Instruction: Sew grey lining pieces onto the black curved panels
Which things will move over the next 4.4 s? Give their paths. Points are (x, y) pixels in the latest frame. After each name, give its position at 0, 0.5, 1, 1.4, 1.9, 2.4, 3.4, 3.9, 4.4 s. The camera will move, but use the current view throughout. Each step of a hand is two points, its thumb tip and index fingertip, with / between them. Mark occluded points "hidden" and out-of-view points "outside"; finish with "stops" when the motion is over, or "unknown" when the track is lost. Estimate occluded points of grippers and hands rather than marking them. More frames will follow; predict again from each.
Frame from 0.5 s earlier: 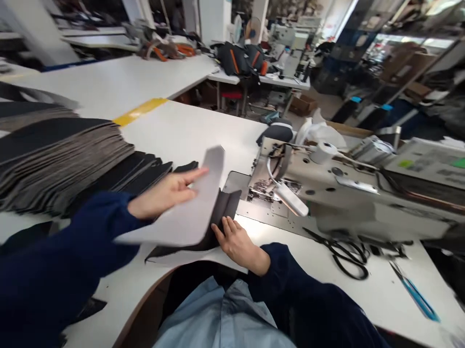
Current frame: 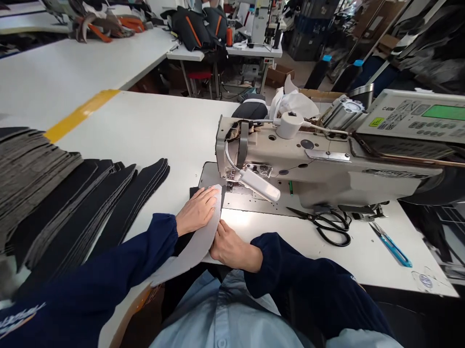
grey and black sewn panel: (186, 237) (188, 232) (192, 232) (197, 207) (201, 195) (204, 176) (205, 166) (202, 161) (199, 155)
long curved grey lining piece: (199, 240) (203, 236) (206, 232) (212, 229) (218, 210) (222, 198) (223, 184) (211, 141) (204, 138)
left hand: (211, 206)/(217, 203) (216, 204)/(225, 196) (221, 202)/(229, 195) (203, 245)/(217, 234) (212, 219)/(222, 215) (219, 199)/(226, 195) (223, 195)/(224, 195) (226, 196)/(226, 197) (221, 190)/(225, 191)
right hand: (212, 243)/(212, 242) (215, 241)/(215, 242) (217, 239)/(215, 238) (210, 265)/(206, 262) (216, 249)/(215, 250) (223, 223)/(222, 228) (218, 214)/(216, 214) (221, 217)/(216, 216) (218, 208)/(216, 199)

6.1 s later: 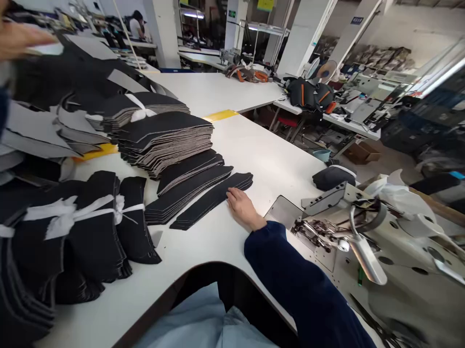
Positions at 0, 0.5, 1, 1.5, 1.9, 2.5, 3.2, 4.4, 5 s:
black curved strip: (211, 200) (211, 200) (243, 257) (237, 248) (240, 248) (240, 247) (249, 250) (265, 258) (275, 245)
wide grey lining piece: hidden (169, 120) (216, 123) (257, 209) (260, 211) (267, 215) (272, 217) (276, 216) (282, 217)
right hand: (229, 201)/(225, 196) (224, 189)/(220, 189) (258, 250)/(248, 238) (252, 246)/(255, 233) (251, 246)/(257, 233) (253, 246)/(254, 237) (260, 254)/(261, 238) (271, 266)/(275, 246) (271, 268)/(276, 247)

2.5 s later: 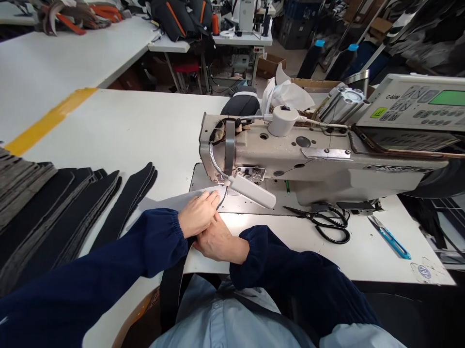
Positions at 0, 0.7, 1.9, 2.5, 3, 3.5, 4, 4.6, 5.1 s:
black curved strip: (185, 249) (190, 247) (211, 239) (215, 220) (218, 216) (221, 220) (221, 208) (220, 189) (221, 186)
wide grey lining piece: (183, 203) (193, 200) (198, 195) (202, 193) (205, 189) (205, 183) (202, 171) (200, 151) (199, 151)
left hand: (206, 212)/(219, 200) (204, 213)/(217, 208) (199, 201)/(215, 190) (189, 216)/(206, 209) (203, 220)/(214, 216) (208, 218)/(218, 221) (216, 204)/(223, 207) (216, 185)/(215, 192) (212, 180)/(215, 183)
right hand: (191, 241)/(193, 229) (198, 246)/(193, 229) (215, 246)/(212, 223) (213, 249)/(212, 225) (216, 246)/(209, 237) (210, 248)/(205, 237) (211, 228)/(206, 219) (205, 216)/(207, 201) (207, 216)/(207, 201)

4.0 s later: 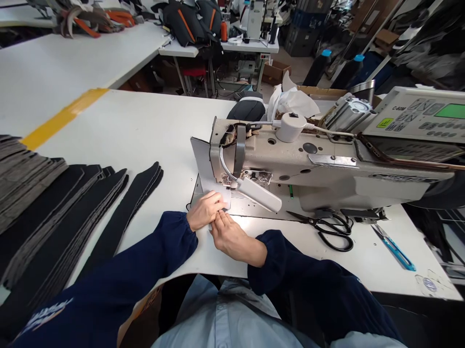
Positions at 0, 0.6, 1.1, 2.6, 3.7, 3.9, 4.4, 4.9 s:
black curved strip: (224, 210) (223, 191) (224, 189) (183, 229) (179, 253) (178, 250) (185, 244) (192, 221)
wide grey lining piece: (207, 172) (206, 153) (206, 152) (157, 251) (146, 305) (146, 302) (156, 286) (165, 278)
long curved grey lining piece: hidden hidden hidden (44, 214) (194, 259) (195, 254) (202, 244) (206, 239)
left hand: (220, 205)/(226, 209) (220, 187)/(219, 194) (217, 181)/(219, 185) (60, 202)/(56, 205) (203, 218)/(210, 212) (203, 214)/(212, 205) (212, 209)/(220, 202) (208, 224)/(217, 223)
right hand: (214, 229)/(209, 220) (209, 217)/(211, 202) (210, 217)/(211, 202) (180, 272)/(172, 254) (205, 258)/(208, 262) (206, 259)/(208, 263) (211, 251)/(212, 253) (211, 253)/(209, 252)

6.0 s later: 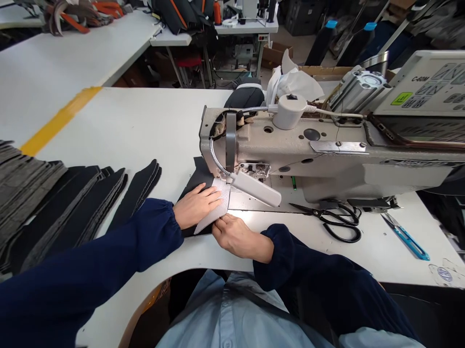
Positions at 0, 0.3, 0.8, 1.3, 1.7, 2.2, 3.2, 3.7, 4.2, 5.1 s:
black curved strip: (196, 184) (197, 172) (198, 172) (197, 164) (193, 159) (186, 155) (207, 182) (201, 203) hidden hidden
wide grey lining piece: (188, 229) (197, 217) (196, 218) (198, 197) (197, 187) (196, 173) (208, 186) (199, 209) hidden hidden
long curved grey lining piece: (217, 203) (217, 195) (219, 189) (218, 180) (203, 136) (189, 133) (182, 148) (152, 183) hidden hidden
black curved strip: (135, 193) (135, 193) (135, 193) (135, 193) (135, 193) (135, 193) (135, 193) (135, 193) (135, 193) (111, 242)
left hand: (211, 206)/(221, 203) (216, 196)/(221, 193) (203, 211)/(222, 201) (219, 198)/(220, 197) (222, 197)/(223, 196) (220, 193)/(224, 192) (217, 171)/(222, 169) (182, 174)/(182, 173) unknown
right hand: (219, 230)/(217, 233) (220, 217)/(220, 220) (215, 221)/(213, 224) (216, 217)/(213, 220) (215, 221)/(213, 221) (219, 206)/(216, 207) (215, 207)/(216, 196) (178, 236)/(174, 232) (133, 215)/(127, 215) (127, 216)/(134, 216)

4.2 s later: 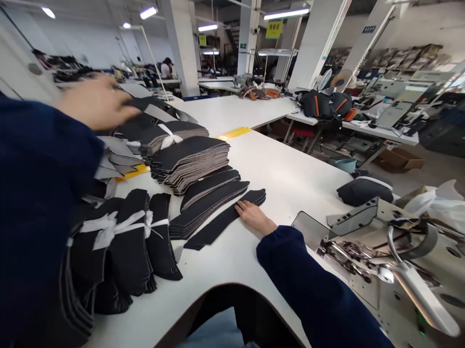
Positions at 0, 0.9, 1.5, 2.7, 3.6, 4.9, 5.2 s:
black curved strip: (224, 219) (224, 217) (256, 258) (253, 265) (271, 277) (294, 281) (296, 278)
wide grey lining piece: (189, 149) (194, 134) (272, 230) (282, 227) (285, 228) (296, 230) (296, 227)
right hand: (241, 211)/(236, 207) (242, 210)/(240, 212) (275, 261)/(271, 258) (278, 260)/(272, 251) (285, 276)/(283, 256) (298, 293)/(300, 269) (300, 294)/(302, 269)

